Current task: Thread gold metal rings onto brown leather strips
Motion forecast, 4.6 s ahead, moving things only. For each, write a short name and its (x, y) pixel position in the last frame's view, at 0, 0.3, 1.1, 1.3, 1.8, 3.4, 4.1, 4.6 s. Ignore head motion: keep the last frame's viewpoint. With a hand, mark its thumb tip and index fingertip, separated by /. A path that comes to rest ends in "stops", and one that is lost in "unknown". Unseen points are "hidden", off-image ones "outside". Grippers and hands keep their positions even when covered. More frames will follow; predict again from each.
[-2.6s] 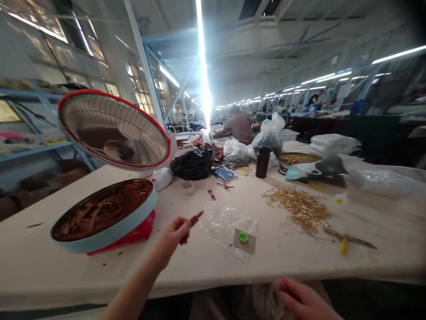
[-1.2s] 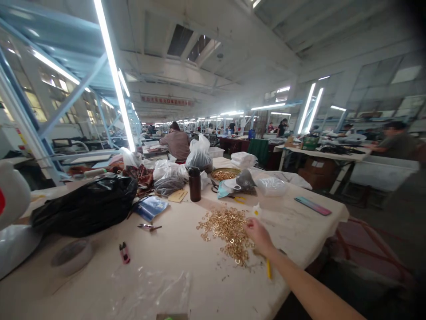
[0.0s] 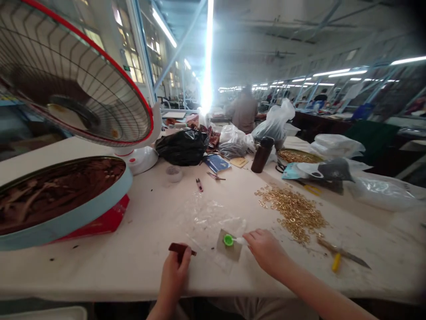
small white glue bottle: (242, 240) (240, 240) (240, 238) (239, 238) (239, 238) (346, 211) (365, 216) (364, 221)
right hand: (253, 242)/(245, 241) (247, 240)/(243, 243) (243, 239)/(241, 240) (243, 237)/(242, 241) (244, 237)/(242, 240) (347, 211)/(349, 212) (366, 221)/(376, 219) (302, 234)/(305, 236)

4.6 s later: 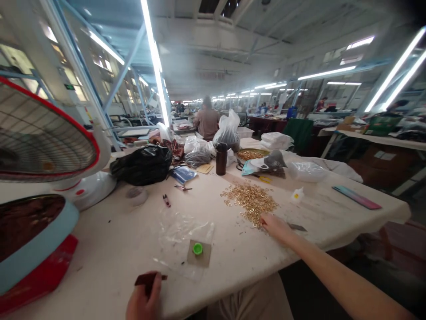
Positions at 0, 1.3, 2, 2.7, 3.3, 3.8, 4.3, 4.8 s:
brown leather strip: (150, 279) (179, 298) (179, 294) outside (168, 305) (178, 304) (189, 297) (196, 294)
gold metal ring: hidden hidden outside (189, 312) (187, 306) hidden hidden hidden
left hand: (159, 277)/(156, 278) (194, 301)/(193, 301) (189, 319)/(193, 308) (183, 318)/outside (184, 310)/(187, 314) outside/(194, 316) (192, 319)/outside outside
right hand: (258, 223)/(261, 223) (205, 308)/(204, 316) outside (195, 317)/outside (188, 310)/outside (189, 319)/outside (190, 308)/(194, 317) (190, 316)/(193, 319)

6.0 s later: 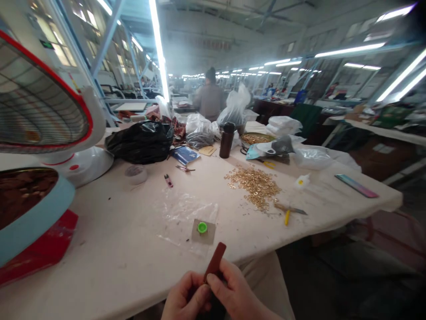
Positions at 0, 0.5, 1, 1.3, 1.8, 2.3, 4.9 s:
yellow-handled awl: (288, 217) (289, 219) (284, 218) (224, 220) (218, 220) (225, 231) (253, 200)
brown leather strip: (215, 261) (204, 257) (194, 253) (185, 254) (184, 248) (196, 238) (106, 259)
right hand: (208, 277)/(203, 277) (290, 217)/(280, 214) (274, 215)/(270, 211) (224, 215)/(218, 221) (217, 217)/(213, 222) (231, 221)/(224, 229) (248, 200)/(248, 198)

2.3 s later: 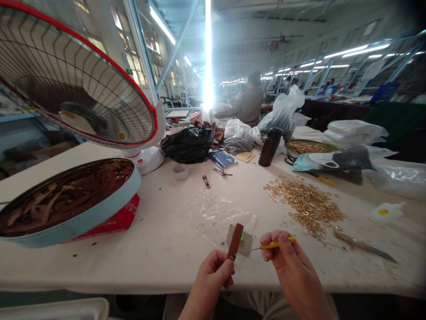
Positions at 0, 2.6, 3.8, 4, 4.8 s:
yellow-handled awl: (277, 244) (303, 218) (290, 260) (280, 266) (275, 271)
brown leather strip: (235, 242) (166, 233) stops
brown leather strip: hidden (142, 195) (234, 275) (244, 276) (224, 268)
gold metal ring: hidden hidden (265, 255) (257, 267) (253, 275)
left hand: (234, 259)/(229, 269) (155, 214)/(149, 215) (251, 268)/(250, 274) (252, 276)/(255, 283) (249, 270)/(240, 271)
right hand: (284, 235)/(273, 242) (297, 216)/(296, 215) (267, 256)/(265, 256) (258, 262)/(255, 264) (255, 268)/(258, 274)

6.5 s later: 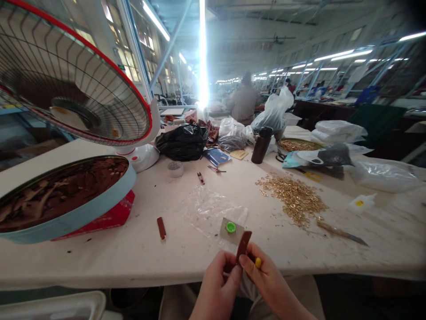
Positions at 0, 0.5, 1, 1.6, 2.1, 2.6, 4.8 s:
yellow-handled awl: (258, 263) (250, 258) (256, 217) (271, 224) (267, 235) (254, 252) (242, 275)
brown leather strip: (243, 246) (242, 244) (221, 231) (228, 226) (230, 229) (241, 241) (165, 237)
left hand: (241, 266)/(239, 271) (235, 260)/(233, 269) (217, 241)/(216, 248) (227, 239)/(225, 248) (229, 245)/(225, 254) (231, 258)/(226, 266) (207, 245)/(203, 246)
right hand: (241, 256)/(240, 264) (234, 251)/(232, 259) (252, 207)/(248, 219) (268, 209)/(262, 226) (266, 217)/(260, 238) (228, 257)/(229, 257) (216, 268)/(217, 278)

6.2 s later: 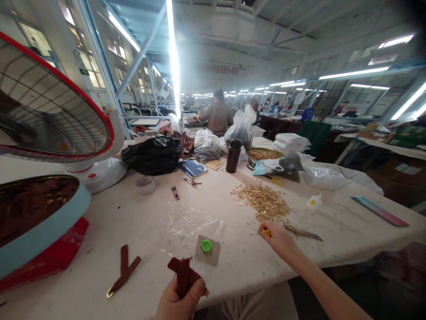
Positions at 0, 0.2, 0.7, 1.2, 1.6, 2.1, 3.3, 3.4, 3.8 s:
yellow-handled awl: (266, 233) (249, 286) (226, 284) (226, 292) (226, 298) (228, 317) (233, 298) (230, 297) (247, 242)
bunch of brown leather strips: (184, 275) (193, 265) (188, 302) (171, 299) (180, 285) (180, 282) (210, 285) (210, 285) (189, 262)
gold metal ring: hidden (229, 279) (203, 281) (204, 285) (205, 289) (202, 310) hidden hidden hidden
left hand: (206, 275)/(200, 285) (209, 271)/(204, 275) (201, 303)/(194, 304) (199, 294)/(192, 302) (196, 290)/(195, 297) (196, 293)/(193, 304) (214, 301)/(212, 296) (212, 296)/(213, 285) (192, 269)/(189, 272)
right hand: (263, 232)/(262, 234) (235, 275)/(237, 282) (202, 288)/(206, 288) unknown

